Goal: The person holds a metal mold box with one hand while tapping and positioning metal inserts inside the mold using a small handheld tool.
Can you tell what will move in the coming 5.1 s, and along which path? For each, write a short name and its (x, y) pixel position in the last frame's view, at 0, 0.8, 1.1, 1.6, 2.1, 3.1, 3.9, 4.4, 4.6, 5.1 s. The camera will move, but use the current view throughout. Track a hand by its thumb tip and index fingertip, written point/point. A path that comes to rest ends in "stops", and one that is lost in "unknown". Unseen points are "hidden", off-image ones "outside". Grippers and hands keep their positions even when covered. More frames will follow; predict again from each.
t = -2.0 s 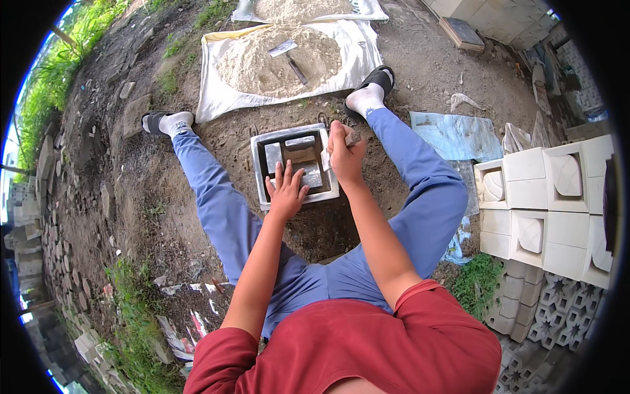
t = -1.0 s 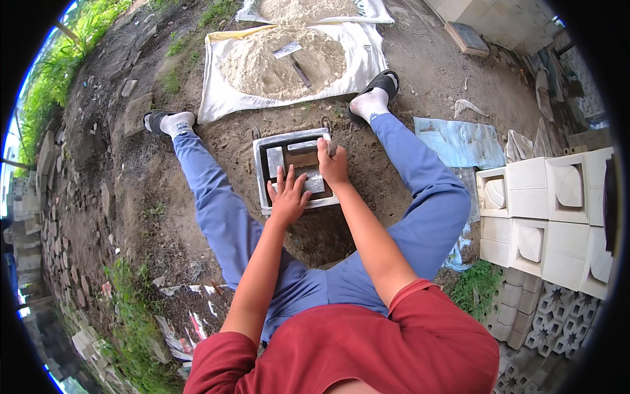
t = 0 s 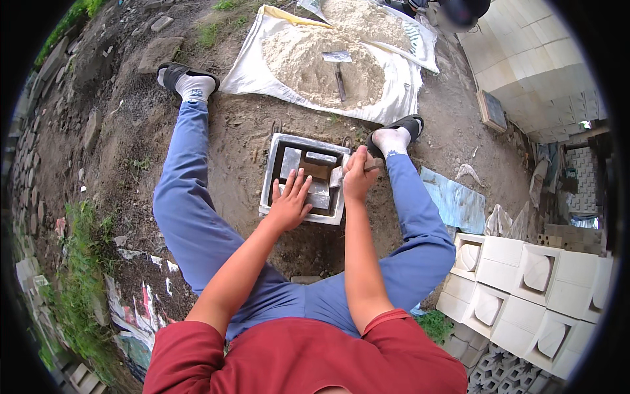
small metal scraper with wooden handle: (352, 170) (360, 161) (352, 166) (364, 170) (347, 191) (333, 177) (329, 179) (333, 177) (333, 181) (346, 175)
left hand: (310, 206)/(311, 179) (312, 210)/(311, 181) (315, 210)/(315, 182) (310, 201)/(303, 168) (306, 193)/(282, 159) (312, 203)/(283, 162) unknown
right hand: (364, 146)/(354, 167) (371, 137)/(362, 159) (353, 148)/(343, 164) (382, 148)/(370, 168) (359, 172)/(349, 195) (338, 154)/(333, 176) (333, 158)/(328, 179) (338, 158)/(331, 178) (335, 162)/(332, 183) (356, 153)/(350, 174)

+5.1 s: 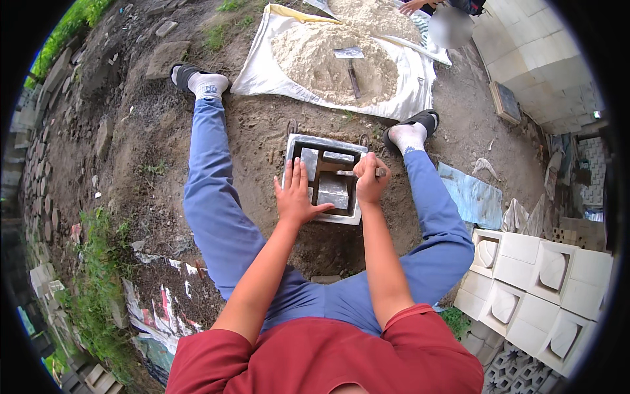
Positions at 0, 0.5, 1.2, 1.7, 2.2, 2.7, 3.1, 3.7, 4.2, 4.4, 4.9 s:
small metal scraper with wooden handle: (362, 173) (355, 175) (352, 170) (349, 173) (352, 173) (361, 179) (355, 172) (352, 175) (343, 171) (346, 170) (353, 177)
right hand: (371, 151)/(367, 172) (357, 159)/(355, 176) (356, 154)/(352, 170) (353, 158)/(351, 175) (348, 159)/(348, 177) (371, 165)/(368, 185) (370, 159)/(364, 178) (362, 161)/(357, 181) (343, 156)/(341, 172) (351, 152)/(350, 172) (376, 172)/(371, 182)

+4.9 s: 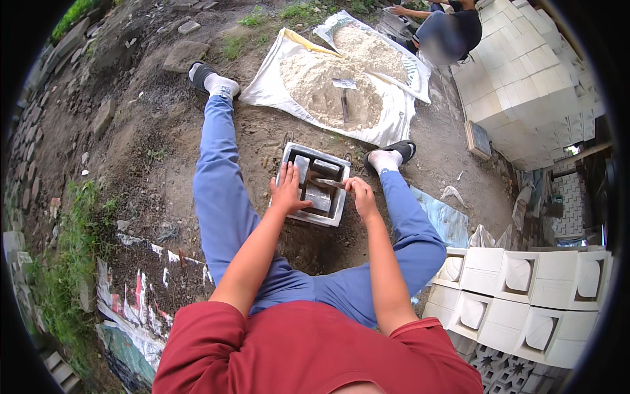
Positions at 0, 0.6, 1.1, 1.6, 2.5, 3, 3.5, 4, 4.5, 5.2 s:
small metal scraper with wooden handle: (335, 183) (324, 176) (318, 168) (340, 181) (330, 159) (329, 163) (333, 168) (329, 173) (323, 172) (329, 170)
left hand: (310, 204)/(292, 164) (303, 194)/(289, 166) (294, 198)/(289, 176) (289, 166)/(277, 146) (283, 178)/(263, 169) (290, 182)/(269, 171) (282, 178)/(272, 173) (285, 179)/(273, 174) (286, 179)/(273, 174) (290, 178)/(274, 175)
right hand: (354, 180)/(349, 189) (331, 166)/(327, 169) (328, 166)/(322, 165) (340, 166)/(334, 168) (336, 145)/(330, 154) (334, 156)/(335, 168) (355, 165)/(353, 183) (349, 172)/(347, 186) (333, 171)/(335, 184) (332, 161)/(333, 175)

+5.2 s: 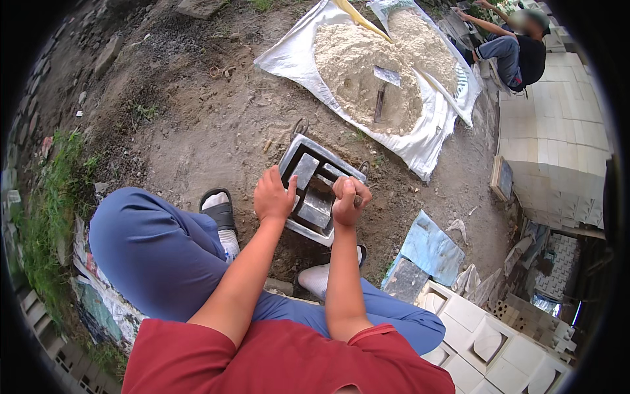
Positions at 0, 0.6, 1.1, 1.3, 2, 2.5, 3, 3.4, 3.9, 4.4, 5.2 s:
small metal scraper with wooden handle: (342, 191) (349, 188) (349, 192) (355, 195) (342, 195) (349, 193) (348, 187) (341, 183) (338, 179) (331, 195) (340, 180)
right hand: (348, 181)/(344, 196) (362, 179)/(359, 196) (360, 180)/(356, 197) (371, 185)/(365, 204) (346, 183)/(344, 198) (358, 179)/(353, 197) (356, 171)/(353, 192) (347, 166)/(343, 183) (343, 165)/(338, 182) (332, 186)/(330, 200) (343, 163)/(338, 178)

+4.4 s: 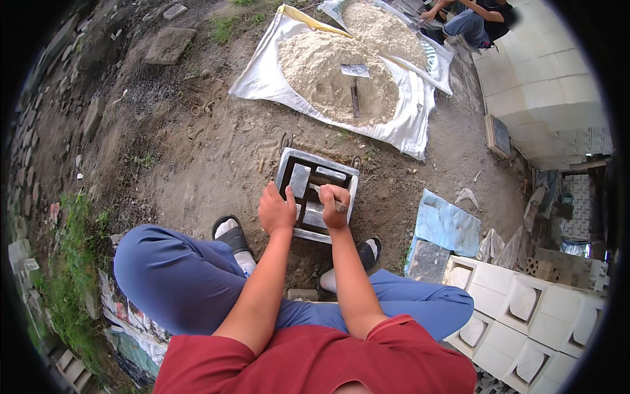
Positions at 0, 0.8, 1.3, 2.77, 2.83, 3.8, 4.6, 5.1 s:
small metal scraper with wooden handle: (327, 196) (332, 181) (326, 187) (345, 181) (349, 183) (336, 187) (332, 186) (338, 189)
right hand: (326, 187)/(328, 201) (330, 164)/(330, 179) (326, 174)/(327, 190) (355, 164)/(355, 184) (362, 165)/(363, 186) (336, 175)/(335, 189) (329, 171)/(331, 185) (336, 175)/(337, 189)

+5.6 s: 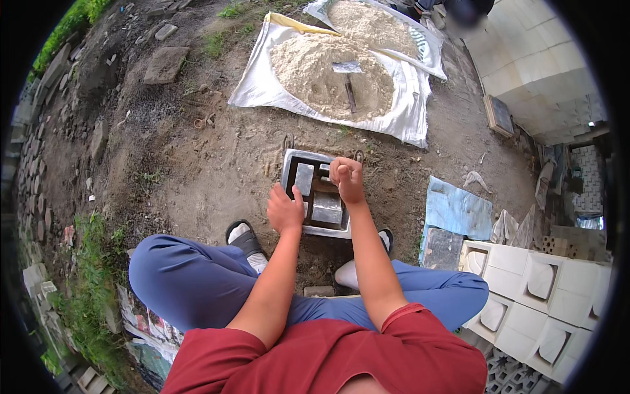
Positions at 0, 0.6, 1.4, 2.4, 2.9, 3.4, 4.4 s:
right hand: (339, 162)/(341, 178) (350, 168)/(346, 186) (370, 178)/(359, 190) (373, 164)/(362, 182) (342, 184)/(342, 192) (361, 172)/(352, 187) (349, 168)/(344, 183)

